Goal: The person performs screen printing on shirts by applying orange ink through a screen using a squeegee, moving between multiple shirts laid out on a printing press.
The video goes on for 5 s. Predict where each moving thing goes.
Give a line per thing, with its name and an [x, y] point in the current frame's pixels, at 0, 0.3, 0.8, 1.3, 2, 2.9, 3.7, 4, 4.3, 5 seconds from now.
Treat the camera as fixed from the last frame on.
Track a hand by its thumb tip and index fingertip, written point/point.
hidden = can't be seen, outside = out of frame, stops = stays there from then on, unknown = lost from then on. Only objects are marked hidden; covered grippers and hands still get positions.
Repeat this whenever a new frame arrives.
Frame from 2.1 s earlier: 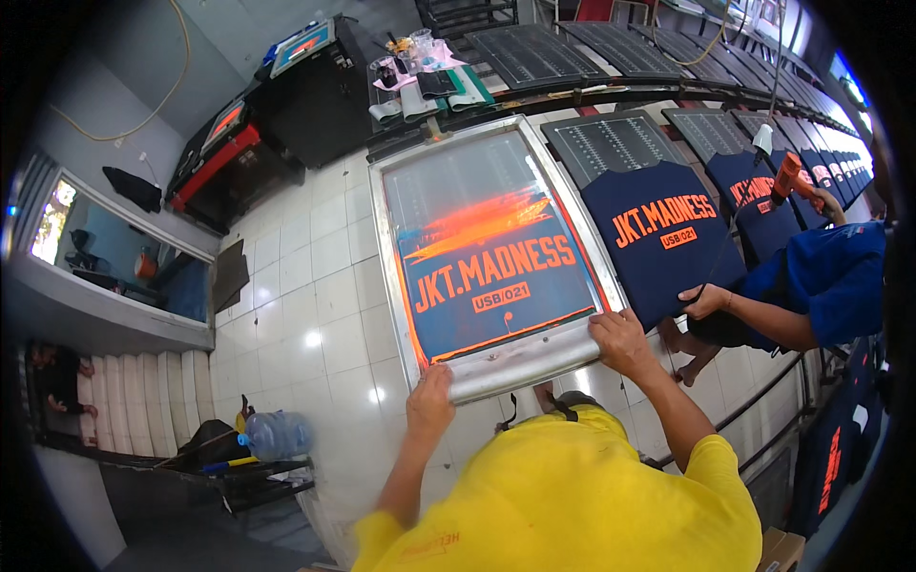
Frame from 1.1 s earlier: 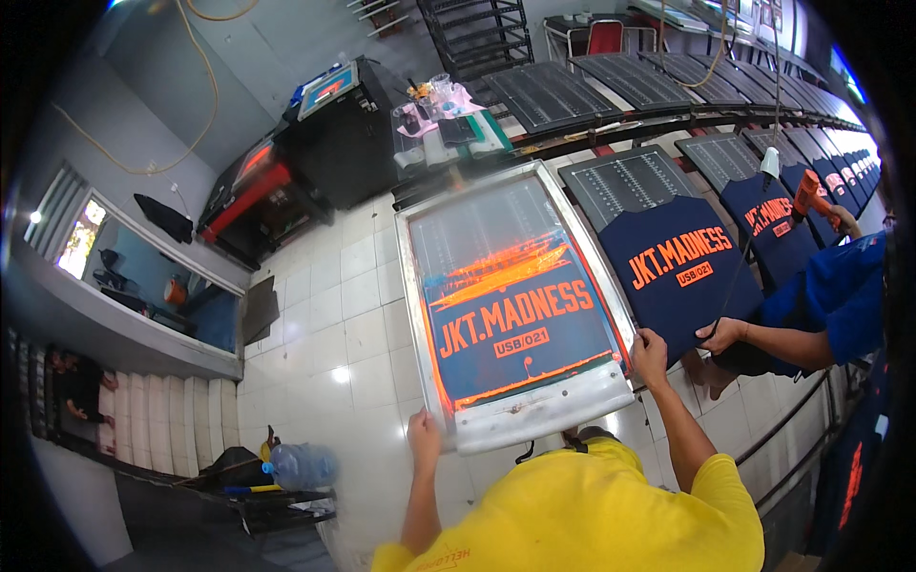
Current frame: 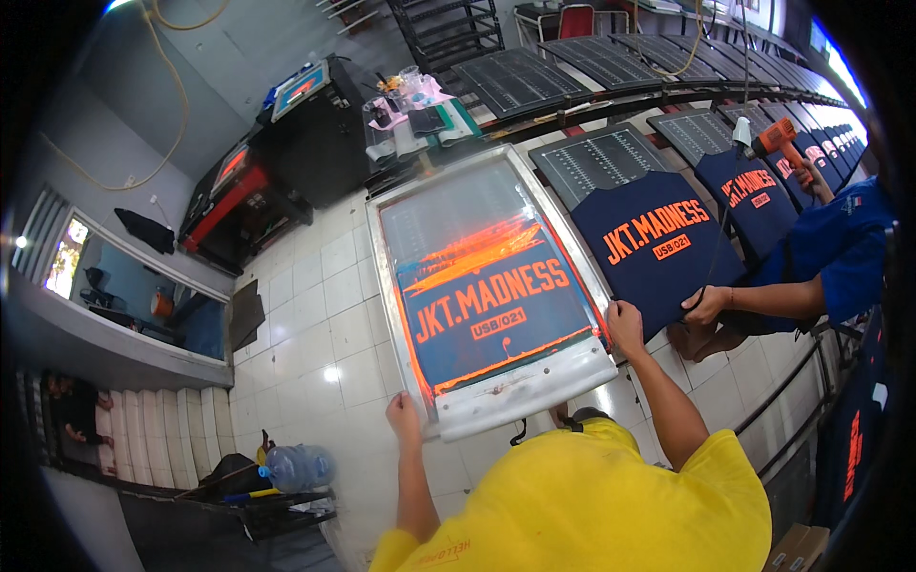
metal-framed printing screen with squeegee: [481, 283] [482, 283] [511, 279] [519, 250] [429, 259] [332, 285] [294, 270] [290, 276] [292, 283] [290, 289]
left hand: [403, 392]/[410, 397] [399, 394]/[405, 398] [400, 397]/[408, 401] [399, 364]/[408, 370] [315, 354]/[322, 363] [256, 381]/[266, 387] [238, 345]/[245, 349] [236, 336]/[243, 340] [239, 330]/[244, 333] [238, 325]/[243, 329]
right hand: [613, 302]/[612, 312] [616, 305]/[616, 319] [649, 329]/[645, 341] [658, 310]/[653, 322] [552, 338]/[550, 344] [431, 327]/[434, 331] [368, 321]/[373, 327] [346, 336]/[352, 341] [334, 356]/[341, 360] [331, 372]/[337, 374]

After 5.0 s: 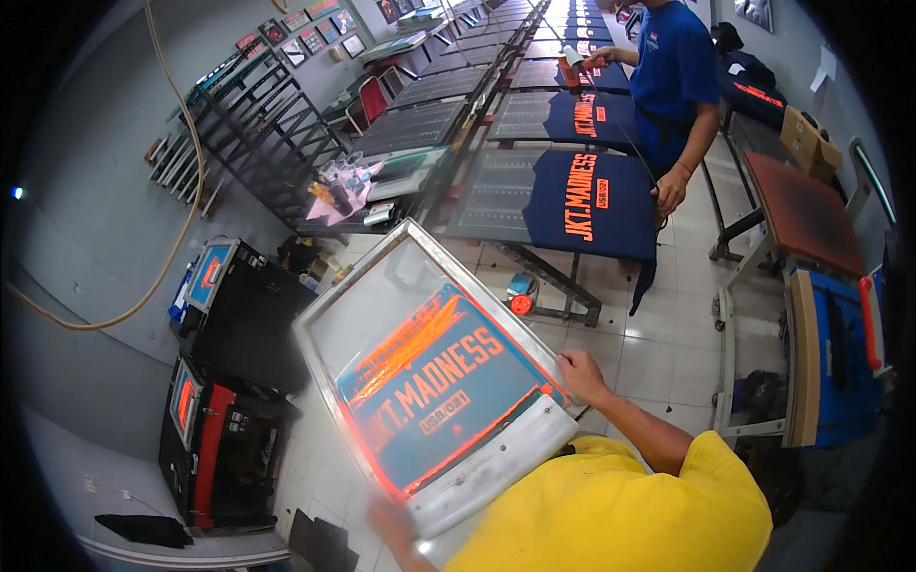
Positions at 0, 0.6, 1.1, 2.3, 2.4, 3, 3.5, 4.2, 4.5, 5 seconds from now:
metal-framed printing screen with squeegee: [424, 366] [426, 370] [441, 358] [440, 347] stops
left hand: [381, 493]/[388, 496] [382, 500]/[396, 506] [390, 480]/[400, 489] [392, 463]/[401, 477] [393, 462]/[402, 476] [388, 464]/[400, 474] [394, 473]/[399, 472] [387, 479]/[393, 469] stops
right hand: [558, 357]/[557, 362] [555, 358]/[550, 358] [576, 354]/[575, 354] [570, 346]/[567, 345] stops

